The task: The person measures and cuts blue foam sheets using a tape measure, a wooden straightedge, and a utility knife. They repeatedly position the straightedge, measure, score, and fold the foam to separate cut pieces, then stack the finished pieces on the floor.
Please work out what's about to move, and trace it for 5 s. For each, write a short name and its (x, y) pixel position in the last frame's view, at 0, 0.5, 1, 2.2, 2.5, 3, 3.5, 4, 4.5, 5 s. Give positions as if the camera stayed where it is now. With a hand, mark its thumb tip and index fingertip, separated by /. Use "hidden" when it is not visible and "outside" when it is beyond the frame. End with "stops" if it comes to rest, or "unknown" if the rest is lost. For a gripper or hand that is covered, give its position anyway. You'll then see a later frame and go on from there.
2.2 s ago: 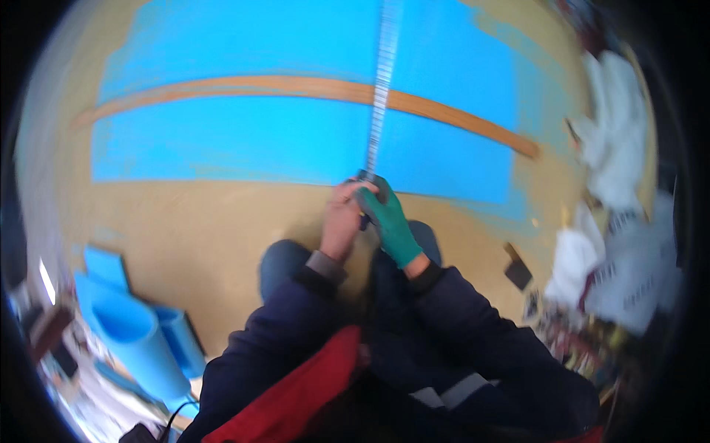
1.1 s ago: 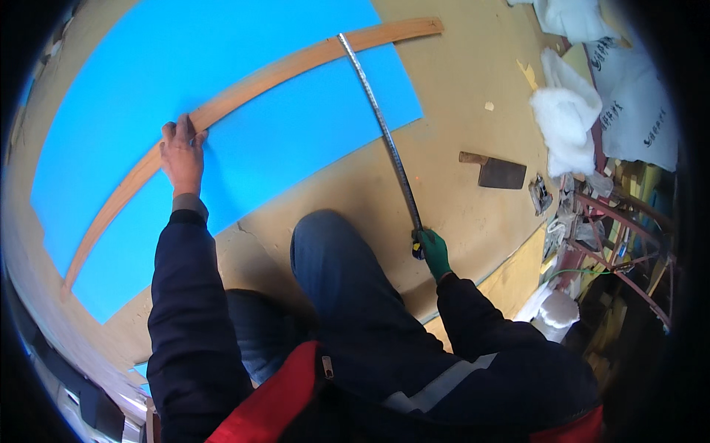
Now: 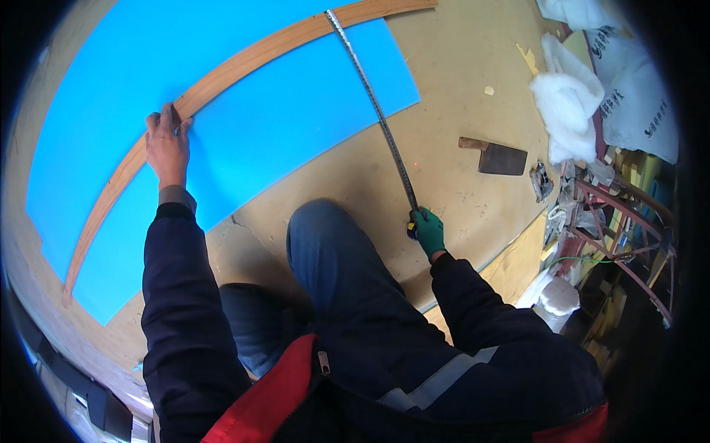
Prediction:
blue and yellow tape measure: (412, 227) (413, 227) (415, 226) (201, 335) (203, 331) (202, 330) (202, 331) (203, 332) (188, 314) (356, 218)
long wooden straightedge: (207, 89) (205, 91) (164, 125) (136, 147) (138, 134) (150, 116) (154, 109) (155, 112) (178, 111) (178, 111)
left hand: (187, 121)/(171, 104) (187, 121)/(171, 105) (204, 144)/(186, 130) (187, 325)/(194, 324) (189, 323)/(197, 323) (187, 323)/(194, 321) (188, 323)/(195, 322) (190, 325)/(197, 325) (172, 307)/(179, 300) (315, 173)/(325, 170)
right hand: (414, 213)/(413, 214) (414, 213)/(411, 214) (416, 210)/(411, 212) (181, 128)/(167, 109) (177, 120)/(162, 102) (178, 115)/(164, 100) (178, 116)/(165, 100) (177, 119)/(165, 103) (184, 236)/(174, 225) (342, 201)/(337, 197)

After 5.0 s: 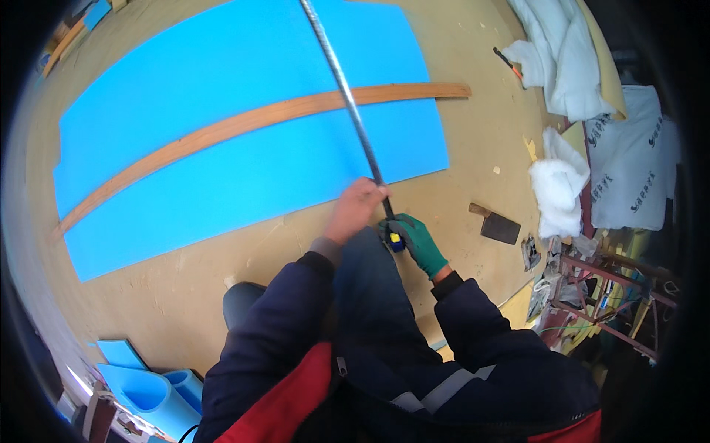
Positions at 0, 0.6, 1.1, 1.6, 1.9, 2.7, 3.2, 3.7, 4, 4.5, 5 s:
blue and yellow tape measure: (395, 238) (415, 255) (409, 255) (408, 256) (408, 257) (407, 259) (396, 236) (178, 302) (164, 322) (168, 312) (176, 313)
long wooden straightedge: (238, 125) (244, 125) (253, 116) (254, 116) (258, 116) (258, 119) (233, 127) (233, 127) (222, 128) (211, 123) (163, 168)
left hand: (379, 191)/(383, 194) (276, 152)/(276, 121) (279, 150)/(278, 120) (267, 127)/(263, 103) (268, 124)/(265, 105) (269, 127)/(265, 108) (314, 175)/(311, 171) (174, 281)/(184, 283) (160, 306)/(169, 310) (165, 298)/(173, 301) (171, 308)/(176, 304)
right hand: (389, 221)/(382, 220) (418, 241)/(412, 242) (413, 241)/(408, 245) (412, 242)/(408, 245) (412, 243)/(408, 244) (411, 245)/(408, 247) (396, 220)/(387, 220) (239, 180)/(239, 157) (253, 134)/(248, 110) (258, 125)/(254, 104) (254, 131)/(252, 104)

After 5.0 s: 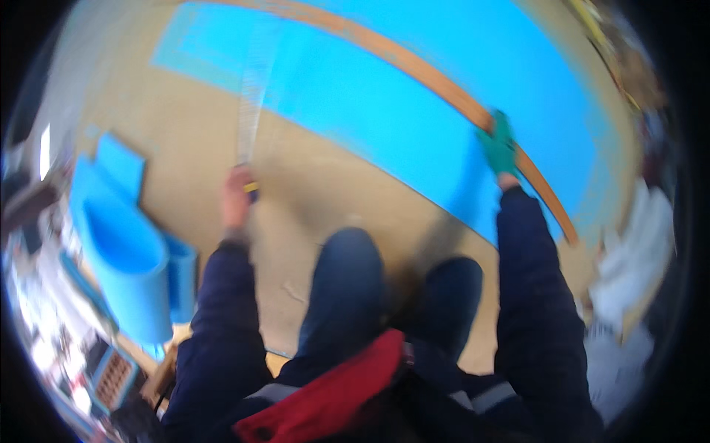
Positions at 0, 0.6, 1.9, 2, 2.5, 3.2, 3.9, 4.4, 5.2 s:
blue and yellow tape measure: (251, 190) (251, 261) stops
wide-bladed knife with wooden handle: (507, 330) (507, 330) outside outside outside outside (374, 33) (455, 88) (523, 172)
left hand: (238, 177)/(244, 177) (221, 211)/(210, 208) (342, 39)/(287, 14) (344, 42)/(290, 17) (339, 39)/(299, 17) (333, 25)/(303, 16) (340, 41)/(287, 17) (330, 37)/(285, 17) (399, 83)/(357, 49)
right hand: (478, 131)/(494, 113) (502, 314)/(494, 314) (493, 6)/(486, 5) outside outside outside (432, 70)/(432, 65) (507, 135)/(506, 125) (552, 199)/(551, 196)

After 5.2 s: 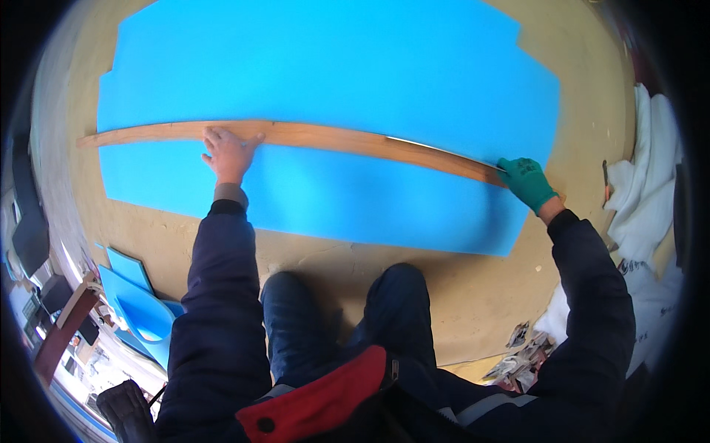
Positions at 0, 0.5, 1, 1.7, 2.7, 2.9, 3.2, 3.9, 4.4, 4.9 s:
long wooden straightedge: (291, 134) (291, 134) (291, 134) (291, 134) (378, 61) (221, 99) stops
wide-bladed knife with wooden handle: (449, 152) (458, 159) (521, 182) (563, 254) stops
wide blue foam sheet: (294, 188) (294, 188) (294, 188) (294, 188) (294, 188) (294, 188) (317, 134) (251, 122) (221, 128) (217, 127)
left hand: (260, 137)/(214, 129) (312, 141)/(255, 127) (293, 143)/(243, 128) (295, 145)/(247, 129) (331, 142)/(322, 108) (338, 238)/(334, 205) (344, 223)/(339, 209) (271, 203)/(281, 205) (236, 196)/(243, 200) (233, 187)/(237, 193)
right hand: (499, 173)/(499, 167) (511, 179)/(508, 175) (559, 200)/(558, 196) (521, 264)/(537, 258) (531, 180)/(552, 170) (468, 231)/(465, 228) (441, 268)/(437, 261) (136, 237)/(133, 196) (383, 280)/(384, 265) (402, 287)/(401, 276)

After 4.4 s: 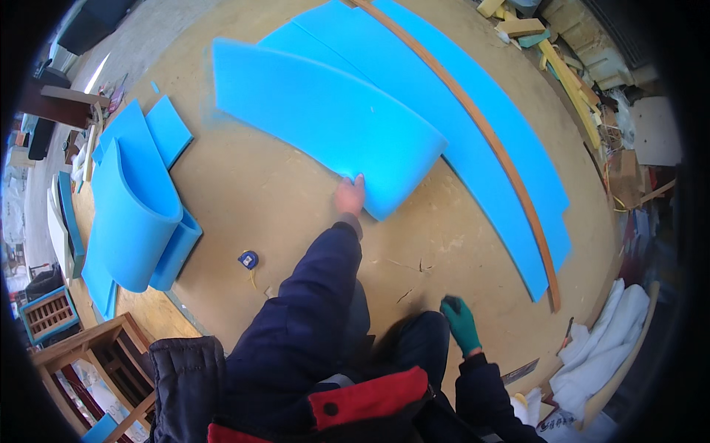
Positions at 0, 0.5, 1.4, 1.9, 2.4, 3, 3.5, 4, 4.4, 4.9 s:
blue and yellow tape measure: (248, 260) (248, 260) (248, 260) (248, 260) (255, 253) hidden hidden hidden (322, 354) hidden
wide blue foam sheet: (355, 127) (355, 124) (68, 134) (126, 204) stops
left hand: (361, 176)/(352, 184) (359, 169)/(347, 176) (27, 175)/(32, 178) (88, 259)/(78, 261) (265, 253)/(250, 242) (296, 222)/(278, 214) (288, 223)/(271, 216) (290, 221)/(272, 218) (334, 330)/(324, 344) unknown
right hand: (443, 304)/(443, 296) (448, 319)/(446, 313) (414, 275)/(411, 267) (426, 292)/(424, 285) (402, 278)/(399, 272) (480, 286)/(481, 279) (579, 212)/(575, 195) (496, 244)/(483, 215) (474, 292)/(468, 281) (641, 346)/(597, 368)

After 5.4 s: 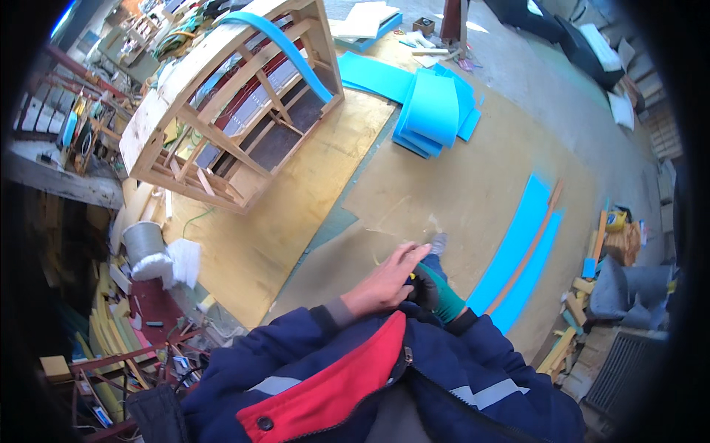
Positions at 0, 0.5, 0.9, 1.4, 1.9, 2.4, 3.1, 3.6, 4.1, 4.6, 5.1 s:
blue and yellow tape measure: (416, 285) (401, 218) (395, 231) (366, 254) (374, 256) (283, 229) (188, 255) (157, 230) (148, 218) (147, 195) (178, 141)
left hand: (411, 289)/(429, 246) (329, 246)/(323, 236) (321, 247)/(318, 248) (338, 250)/(331, 257) (324, 244)/(326, 249) (258, 264)/(264, 265) (172, 276)/(174, 277) (125, 339)/(130, 338) (128, 311)/(132, 312) (133, 297)/(139, 299) (149, 263)/(153, 265)
right hand: (405, 293)/(403, 262) (405, 204)/(386, 212) (397, 219)/(388, 229) (367, 249)/(362, 260) (374, 247)/(371, 256) (282, 227)/(286, 230) (194, 259)/(199, 255) (164, 233)/(166, 232) (156, 221)/(159, 220) (147, 199)/(150, 198) (180, 144)/(181, 143)

